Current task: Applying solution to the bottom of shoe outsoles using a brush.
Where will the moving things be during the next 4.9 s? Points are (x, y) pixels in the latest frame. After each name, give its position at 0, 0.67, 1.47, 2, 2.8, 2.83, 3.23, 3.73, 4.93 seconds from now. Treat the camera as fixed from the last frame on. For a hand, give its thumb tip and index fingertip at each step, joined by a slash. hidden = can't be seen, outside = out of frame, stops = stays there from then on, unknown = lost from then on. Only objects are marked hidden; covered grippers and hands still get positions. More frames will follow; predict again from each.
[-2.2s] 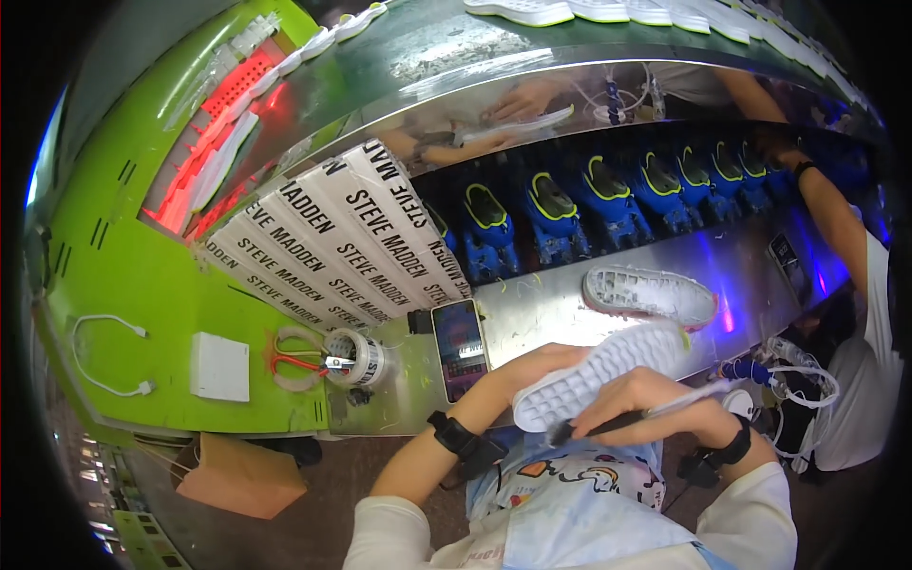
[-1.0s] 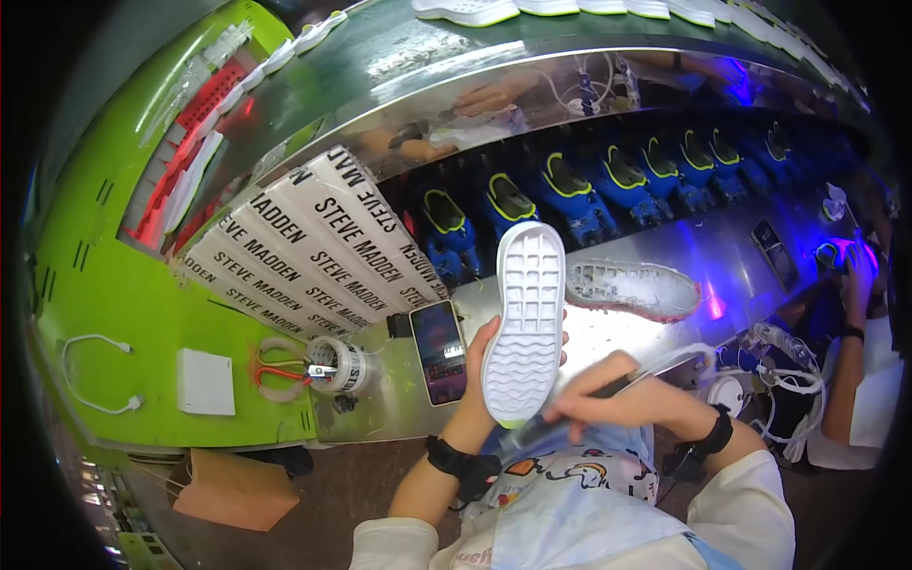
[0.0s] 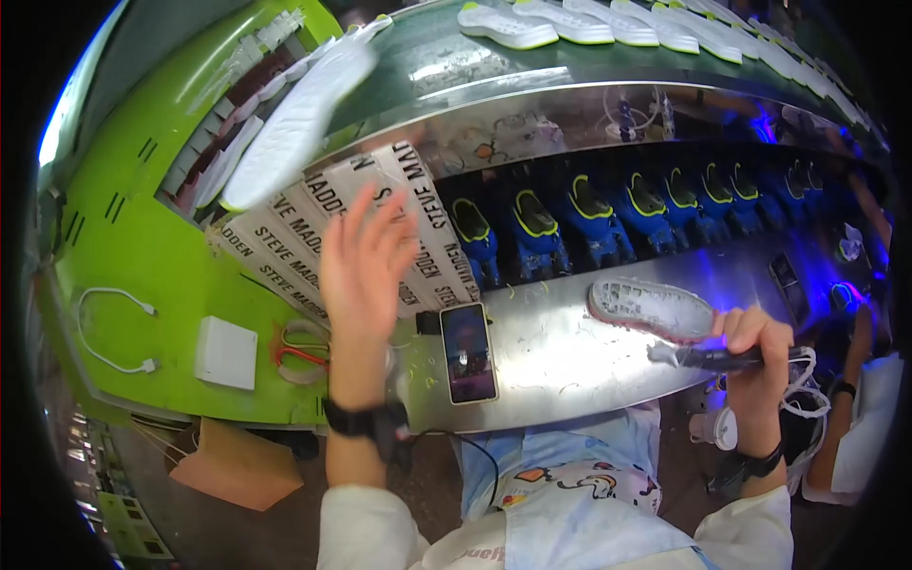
black brush with feed tube: (710, 358) (694, 337) (720, 334) (727, 326) (637, 341) (637, 343) (643, 342) (654, 341) (655, 344)
white outsole with lime tip: (299, 121) (259, 141) stops
white outsole with lime tip: (507, 26) (507, 26) (507, 26) (494, 1) (604, 358) (606, 359) (605, 360) (615, 361) (614, 366)
left hand: (349, 225)/(387, 199) (410, 374)/(419, 362) (456, 21)/(434, 52) (446, 13)/(446, 26) (484, 385)/(475, 361) (483, 385)/(473, 361) (461, 380)/(450, 358) (461, 380)/(457, 363) (449, 378)/(456, 362)
right hand: (775, 331)/(732, 351) (737, 330)/(707, 337) (729, 354)/(726, 325) (737, 351)/(733, 320) (648, 353)/(635, 331) (651, 353)/(638, 332) (657, 355)/(646, 332) (669, 353)/(660, 328) (669, 355)/(657, 332)

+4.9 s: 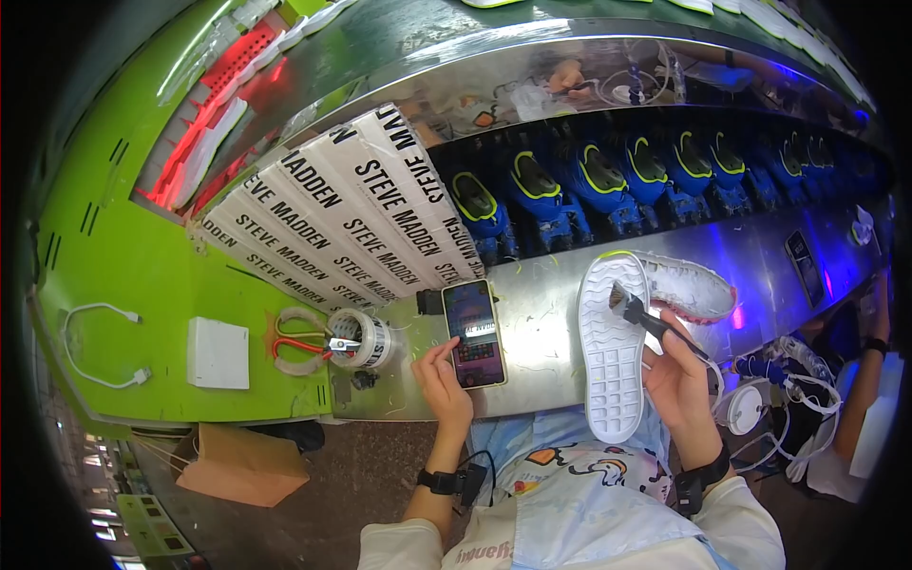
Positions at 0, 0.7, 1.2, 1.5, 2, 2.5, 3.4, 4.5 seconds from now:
left hand: (443, 361)/(450, 343) (463, 361)/(457, 343) (453, 362)/(446, 342) (457, 364)/(450, 343) (447, 369)/(455, 358) (449, 369)/(459, 360) (457, 362)/(456, 343) (450, 352)/(452, 331)

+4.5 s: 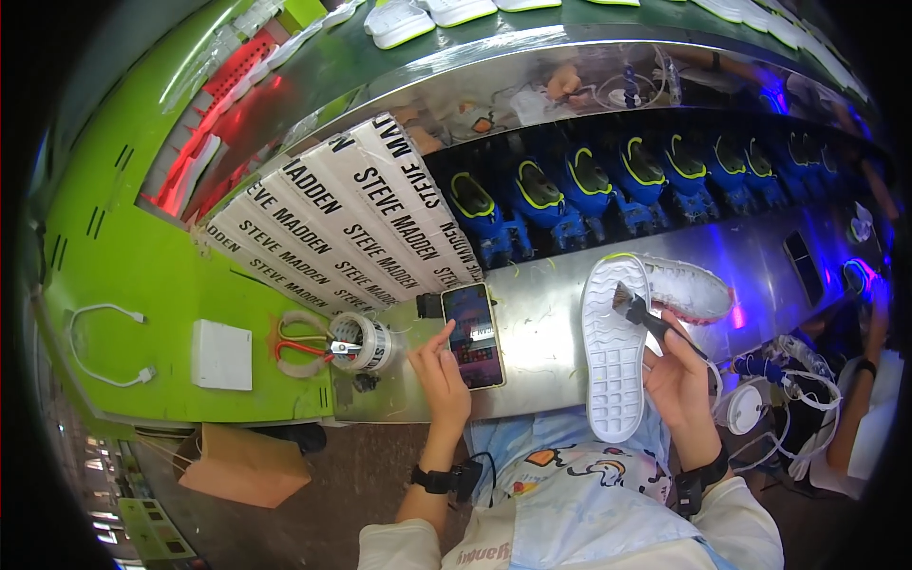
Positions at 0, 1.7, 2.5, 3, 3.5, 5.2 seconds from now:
black brush with feed tube: (657, 323) (659, 327) (662, 329) (664, 330) (667, 333) (671, 378)
white outsole with lime tip: (614, 348) (618, 349) (620, 351) (622, 353) (623, 355) (600, 361)
left hand: (447, 352)/(449, 332) (450, 372)/(457, 358) (460, 374)/(467, 364) (454, 376)/(461, 360) (454, 362)/(455, 345) (551, 342)/(602, 335)

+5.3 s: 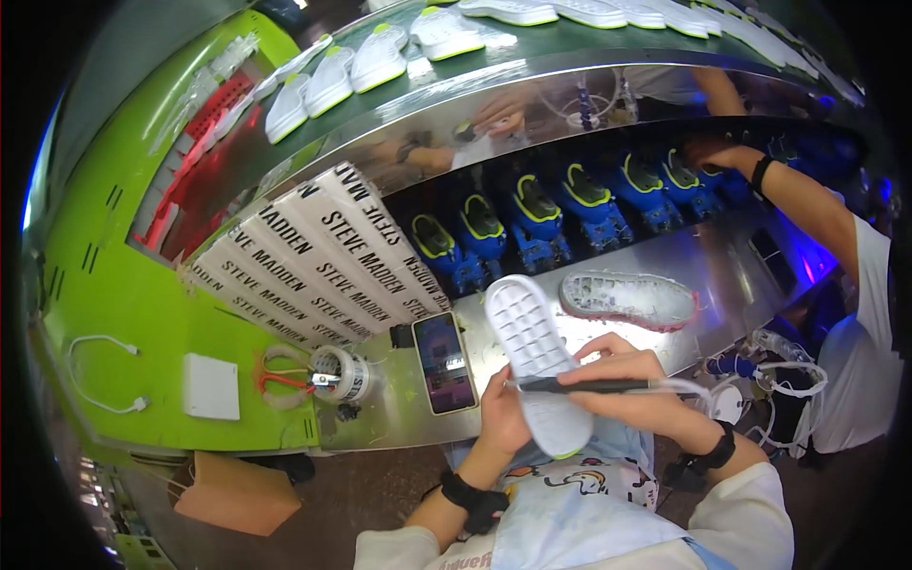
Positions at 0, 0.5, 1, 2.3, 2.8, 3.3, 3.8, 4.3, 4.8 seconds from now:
black brush with feed tube: (581, 385) (573, 374) (566, 413) (702, 335) (600, 333) (599, 339) (604, 329) (580, 389) (629, 449)
white outsole with lime tip: (539, 366) (511, 352) (522, 338) (197, 177) stops
white outsole with lime tip: (288, 107) (288, 107) (288, 107) (226, 130) (353, 308) (553, 374) (550, 343) (532, 321) (567, 426)
left hand: (503, 362)/(540, 342) (478, 351)/(519, 323) (491, 332)/(553, 326) (239, 102)/(229, 110) (360, 351)/(340, 363) (450, 392)/(443, 375) (522, 357)/(567, 338) (490, 337)/(532, 320) (575, 384)/(587, 396)
right hand: (583, 400)/(569, 379) (553, 393)/(542, 372) (557, 421)/(543, 427) (693, 361)/(704, 320) (608, 360)/(590, 312) (607, 348)/(597, 329) (611, 339)/(610, 307) (576, 404)/(560, 387) (621, 459)/(597, 460)

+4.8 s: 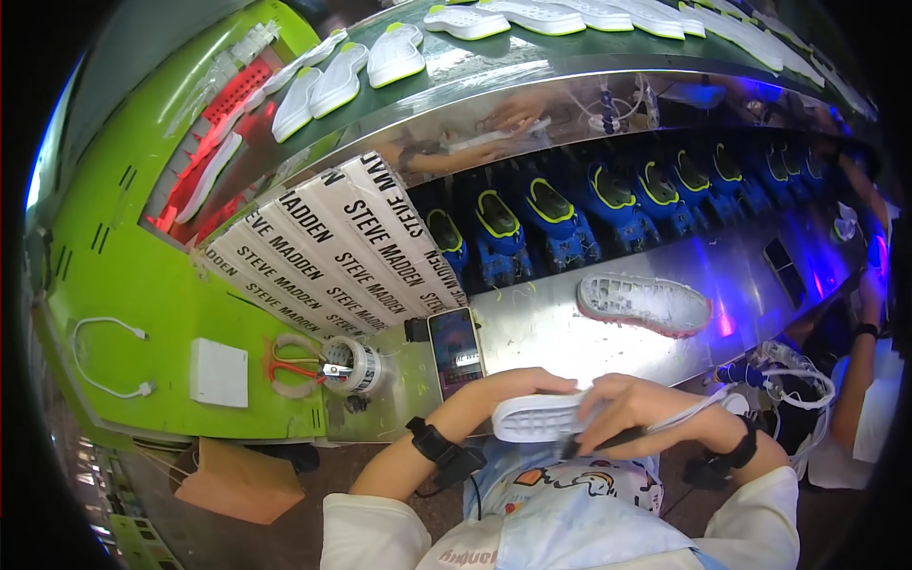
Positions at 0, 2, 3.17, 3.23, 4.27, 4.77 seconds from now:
black brush with feed tube: (613, 439) (701, 320) (634, 330) (634, 330) (614, 413) (644, 386)
white outsole with lime tip: (556, 416) (195, 163) stops
white outsole with lime tip: (295, 104) (295, 104) (594, 358) (595, 359) (597, 349) (587, 365)
left hand: (566, 378)/(577, 391) (279, 136)/(303, 125) (457, 381)/(447, 357) (456, 380)/(446, 356) (557, 333)/(597, 338) (547, 370)/(586, 351)
right hand: (605, 448)/(582, 448) (705, 347)/(704, 309) (643, 338)/(632, 318) (646, 337)/(633, 317) (608, 440)/(584, 430) (640, 416)/(625, 398)

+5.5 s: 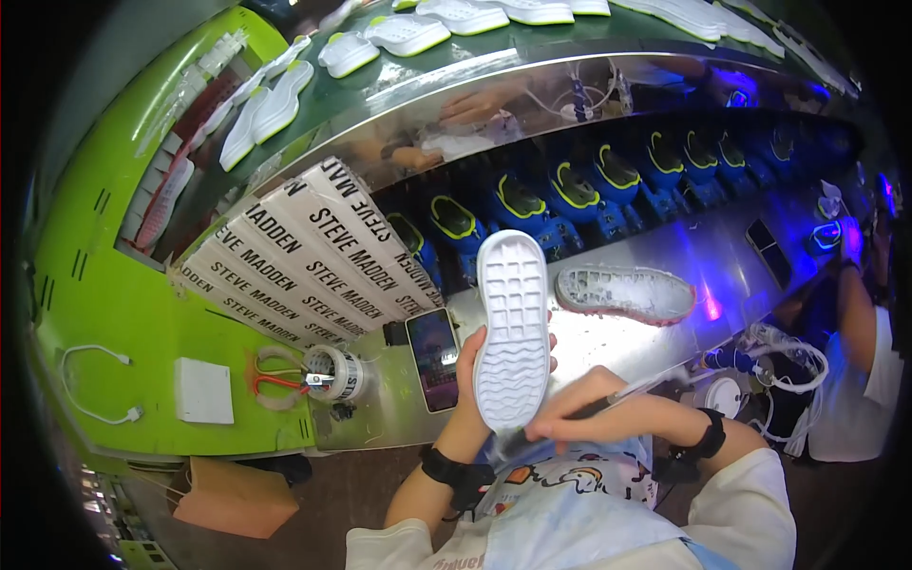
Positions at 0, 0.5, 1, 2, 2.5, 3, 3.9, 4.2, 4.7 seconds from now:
black brush with feed tube: (556, 423) (605, 407) (694, 317) (571, 411) (590, 408) (632, 367) (593, 393) (628, 403) (714, 327)
white outsole with lime tip: (512, 331) (575, 356) (248, 156) (177, 179) stops
white outsole with lime tip: (245, 128) (245, 128) (245, 128) (546, 357) (574, 352) (575, 354) (561, 312) (607, 339) (381, 173)
left hand: (479, 327)/(539, 314) (551, 360)/(566, 326) (265, 192)/(299, 157) (510, 362)/(551, 351) (534, 336)/(572, 338) (517, 338)/(569, 336) (523, 310)/(580, 299) (575, 322)/(612, 331) (373, 175)/(432, 146)
right hand: (551, 438)/(538, 435) (592, 426)/(579, 418) (720, 318)/(688, 311) (570, 422)/(557, 405) (582, 426)/(559, 416) (631, 384)/(616, 367) (586, 406)/(571, 405) (616, 420)/(605, 416) (722, 334)/(701, 327)

